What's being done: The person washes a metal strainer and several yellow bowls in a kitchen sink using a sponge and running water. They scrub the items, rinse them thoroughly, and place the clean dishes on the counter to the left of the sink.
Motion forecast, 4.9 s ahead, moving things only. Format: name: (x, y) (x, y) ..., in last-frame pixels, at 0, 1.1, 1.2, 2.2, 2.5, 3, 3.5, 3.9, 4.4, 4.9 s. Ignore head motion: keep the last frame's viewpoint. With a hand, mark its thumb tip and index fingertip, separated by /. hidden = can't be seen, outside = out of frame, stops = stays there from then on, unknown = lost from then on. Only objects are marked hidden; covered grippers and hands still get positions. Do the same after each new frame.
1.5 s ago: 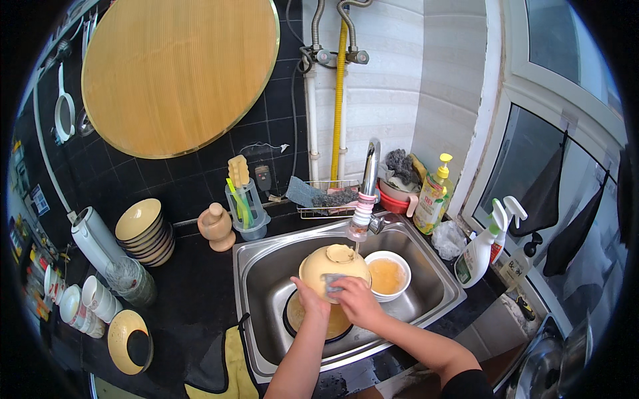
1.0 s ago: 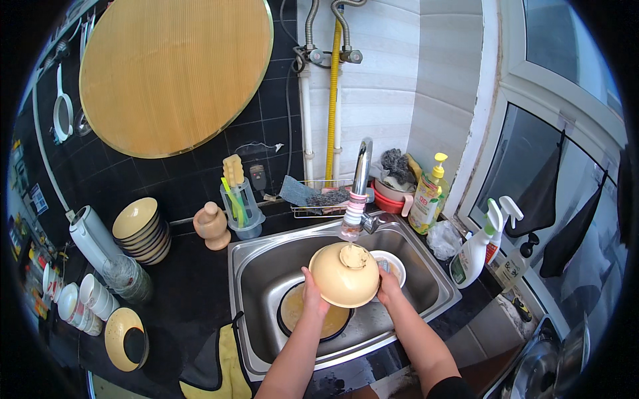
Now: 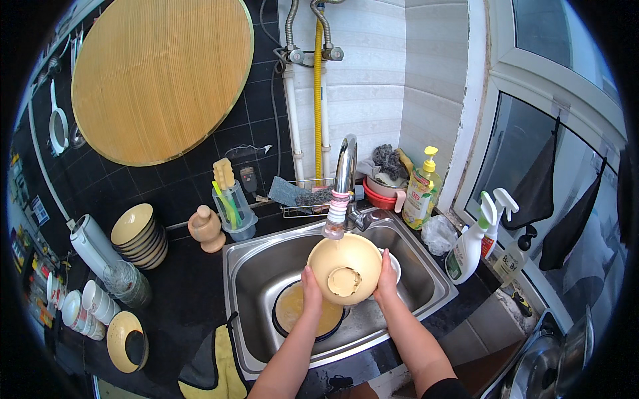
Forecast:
yellow bowl with blue rim: (344, 269) (335, 265) (331, 261) (323, 263) (329, 263) (341, 263) (346, 269) (349, 268) (348, 259) (353, 252)
gray-blue sponge cloth: hidden hidden hidden (363, 261) (368, 258) (378, 259) (373, 264) (369, 269) (364, 275) (370, 274)
left hand: (308, 268)/(310, 266) (320, 275)/(302, 257) (313, 271)/(300, 261) (305, 273)/(315, 275) (312, 271)/(317, 274) (327, 266)/(312, 252) (330, 253)/(328, 239) (336, 265)/(336, 257) (335, 251)/(329, 240) (335, 264)/(325, 246)
right hand: (389, 251)/(373, 255) (380, 249)/(366, 251) (376, 250)/(364, 250) (355, 258)/(352, 255) (364, 255)/(358, 254) (373, 252)/(365, 251) (374, 254)/(362, 252) (378, 256)/(362, 253) (371, 254)/(358, 252) (382, 255)/(370, 251)

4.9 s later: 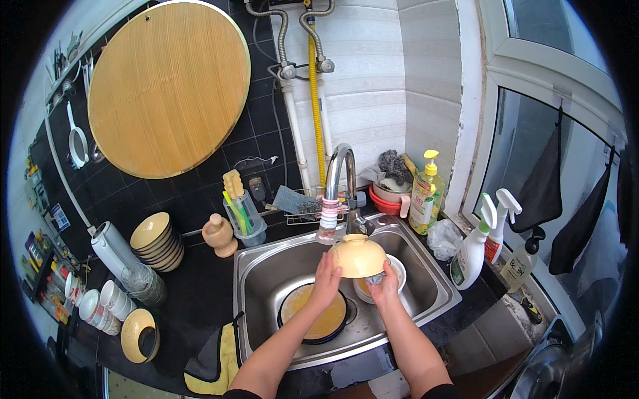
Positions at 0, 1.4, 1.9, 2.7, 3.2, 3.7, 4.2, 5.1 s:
yellow bowl with blue rim: (357, 257) (330, 271) (323, 278) (343, 281) (353, 272) (345, 268) (346, 265) (327, 270)
gray-blue sponge cloth: (375, 278) (353, 289) hidden hidden hidden hidden hidden (341, 297)
left hand: (339, 268)/(330, 252) (307, 266)/(300, 264) (293, 280)/(301, 279) (304, 279)/(311, 275) (322, 279)/(325, 274) (317, 279)/(314, 268) (319, 284)/(312, 266) (311, 285)/(314, 275)
right hand: (387, 260)/(376, 256) (355, 268)/(344, 265) (349, 291)/(338, 273) (381, 257)/(371, 262) (391, 254)/(380, 257) (382, 257)/(368, 256) (383, 257)/(370, 256) (333, 300)/(335, 295)

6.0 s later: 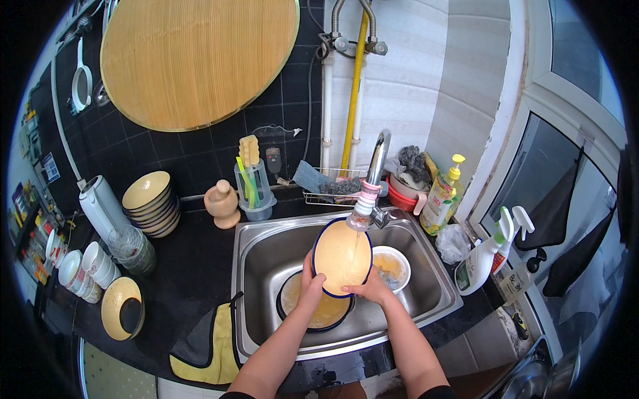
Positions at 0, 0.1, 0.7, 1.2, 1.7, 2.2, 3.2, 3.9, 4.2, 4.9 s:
yellow bowl with blue rim: (342, 257) (346, 261) (344, 259) (347, 255) (345, 254) (339, 263) (350, 267) (350, 287) (342, 274) (363, 279)
left hand: (323, 276)/(316, 251) (322, 276)/(320, 255) (346, 290)/(333, 267) (365, 298)/(360, 281) (341, 276)/(320, 257) (326, 261)/(302, 249) (324, 280)/(321, 263) (312, 285)/(319, 288) (312, 271)/(320, 275) (337, 280)/(342, 277)
right hand: (347, 282)/(360, 259) (359, 271)/(375, 258) (373, 267)/(369, 261) (379, 263)/(376, 255) (360, 274)/(360, 274) (353, 275)/(353, 273) (376, 280)/(376, 274) (357, 272)/(370, 269) (342, 264)/(349, 234) (354, 269)/(347, 244)

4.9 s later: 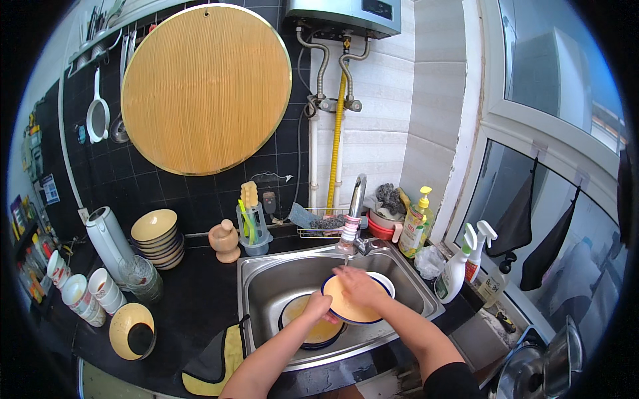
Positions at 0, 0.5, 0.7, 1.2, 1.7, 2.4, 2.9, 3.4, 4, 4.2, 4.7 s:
yellow bowl with blue rim: (354, 298) (340, 293) (338, 294) (352, 290) (346, 282) (331, 269) (324, 268) (322, 276) (308, 280) (290, 283) (219, 282)
left hand: (333, 300)/(336, 299) (314, 293)/(319, 296) (312, 293)/(314, 291) (328, 296)/(332, 297) (318, 283)/(318, 270) (304, 269)/(307, 270) (298, 271)/(299, 274) (295, 283)/(295, 267) (279, 299)/(281, 276) (263, 297)/(259, 277) (205, 299)/(210, 300)
right hand: (346, 291)/(338, 270) (367, 293)/(363, 293) (362, 304)/(359, 304) (379, 292)/(378, 294) (367, 287)/(364, 287) (359, 273)/(356, 272) (352, 276)/(349, 277) (348, 294)/(346, 294) (343, 316)/(351, 314) (343, 317)/(352, 315) (344, 311)/(347, 316)

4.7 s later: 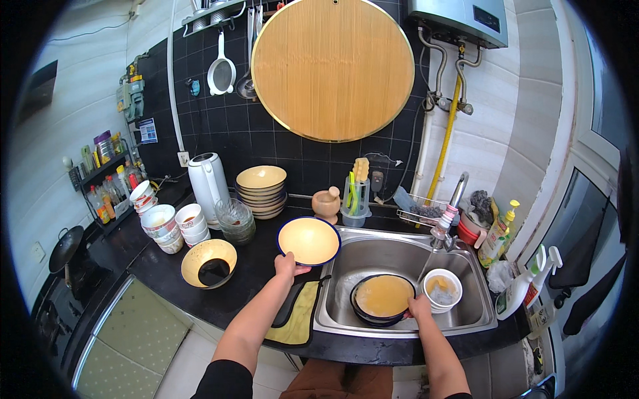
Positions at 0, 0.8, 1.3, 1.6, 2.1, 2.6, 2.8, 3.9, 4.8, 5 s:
yellow bowl with dark rim: (384, 296) (394, 290) (395, 276) (400, 276) (411, 279) (411, 282) (406, 279) (425, 265) (420, 266) (413, 266)
left hand: (292, 252)/(295, 255) (298, 255)/(298, 266) (379, 271)/(382, 279) (381, 274)/(387, 277) (396, 284)/(393, 277) (394, 285)/(401, 286) (391, 285)/(394, 281) (408, 269)/(408, 271) (398, 264)/(402, 265) (393, 264)/(397, 264)
right hand: (411, 299)/(411, 305) (416, 291)/(420, 292) (420, 289)/(422, 290) (423, 289)/(426, 290) (392, 293)/(396, 277) (402, 284)/(408, 263) (395, 297)/(396, 281) (434, 268)/(440, 259) (427, 248)/(436, 242) (414, 249)/(424, 239)

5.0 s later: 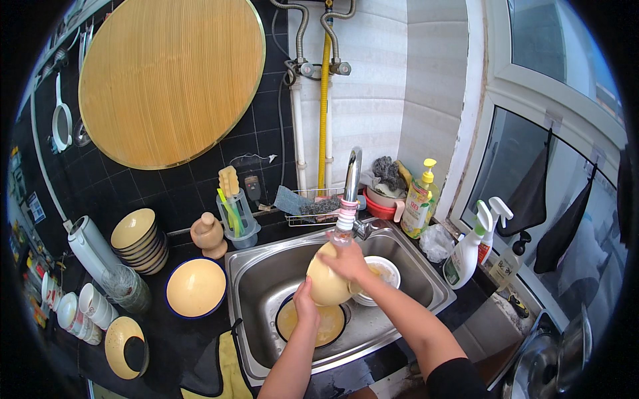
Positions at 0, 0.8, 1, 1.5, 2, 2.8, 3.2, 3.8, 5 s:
yellow bowl with dark rim: (330, 274) (331, 269) (330, 269) (331, 269) (339, 269) (342, 264) (339, 265) (331, 270) (333, 267)
left hand: (307, 278)/(312, 274) (302, 279)/(312, 272) (301, 280)/(312, 274) (300, 281)/(312, 274) (308, 277)/(313, 270) (336, 262)/(320, 251) (331, 271)/(314, 258) (314, 262)/(301, 257) (331, 284)/(300, 264)
right hand: (325, 252)/(333, 235) (344, 259)/(357, 249) (352, 251)/(359, 242) (359, 248)/(363, 251) (374, 265)/(363, 262) (367, 263)/(357, 258) (365, 264)/(356, 259) (361, 261)/(353, 260) (355, 264)/(358, 248)

